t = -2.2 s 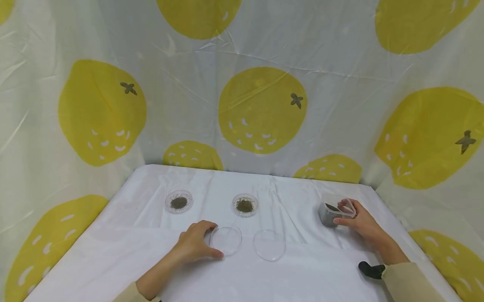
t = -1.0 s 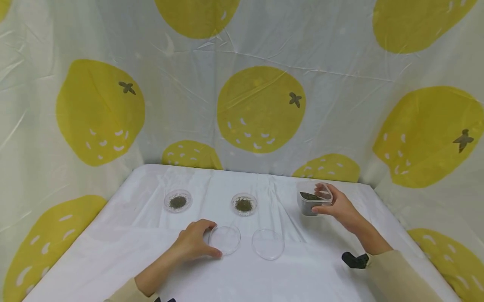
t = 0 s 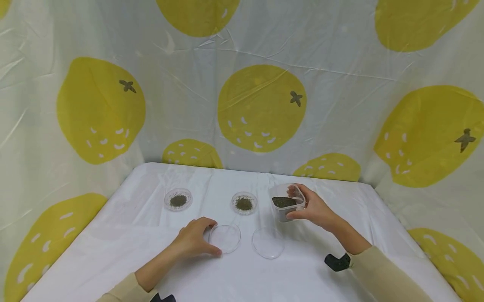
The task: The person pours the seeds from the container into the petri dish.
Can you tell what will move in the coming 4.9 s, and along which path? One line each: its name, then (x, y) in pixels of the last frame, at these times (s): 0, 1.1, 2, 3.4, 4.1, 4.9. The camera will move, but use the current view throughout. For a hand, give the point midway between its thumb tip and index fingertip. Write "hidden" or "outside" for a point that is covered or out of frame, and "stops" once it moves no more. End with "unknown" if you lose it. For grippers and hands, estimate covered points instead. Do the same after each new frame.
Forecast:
clear plastic seed container: (287, 203) (258, 224) (252, 228) (246, 224) stops
right hand: (293, 202) (263, 217) (252, 223) (246, 219) (245, 220) (244, 222)

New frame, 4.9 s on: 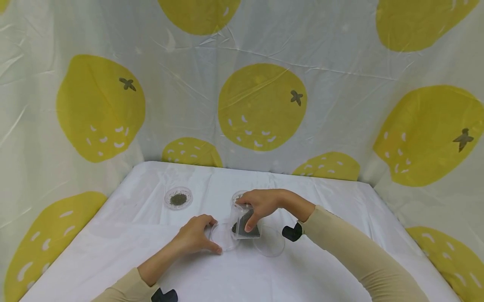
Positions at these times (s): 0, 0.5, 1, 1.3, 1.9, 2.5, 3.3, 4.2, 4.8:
right hand: (245, 221) (244, 221) (244, 218) (243, 218) (243, 219) (242, 218) (246, 215) (255, 214) (257, 214)

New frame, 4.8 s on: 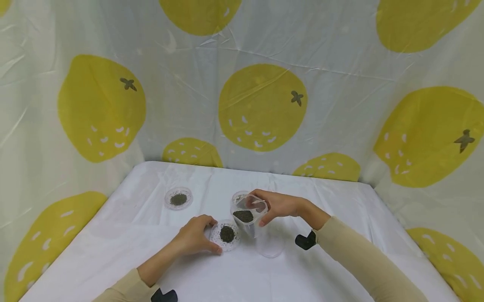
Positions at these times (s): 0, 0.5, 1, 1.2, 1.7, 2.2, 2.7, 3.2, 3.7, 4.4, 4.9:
clear plastic seed container: (250, 216) (252, 209) (263, 207) (269, 205) (291, 205) (310, 209) (318, 213) stops
right hand: (257, 215) (261, 210) (271, 208) (278, 207) (299, 206) (319, 211) (328, 215) (329, 214) (331, 198) (321, 189) (300, 200)

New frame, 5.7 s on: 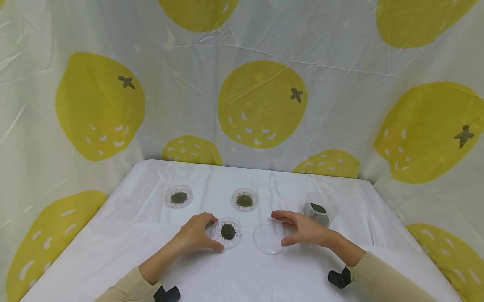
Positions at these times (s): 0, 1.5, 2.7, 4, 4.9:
clear petri dish lid: (269, 238) (262, 234) (256, 229) (250, 224) (232, 225)
right hand: (282, 229) (267, 234) (258, 225) (250, 222) (235, 225)

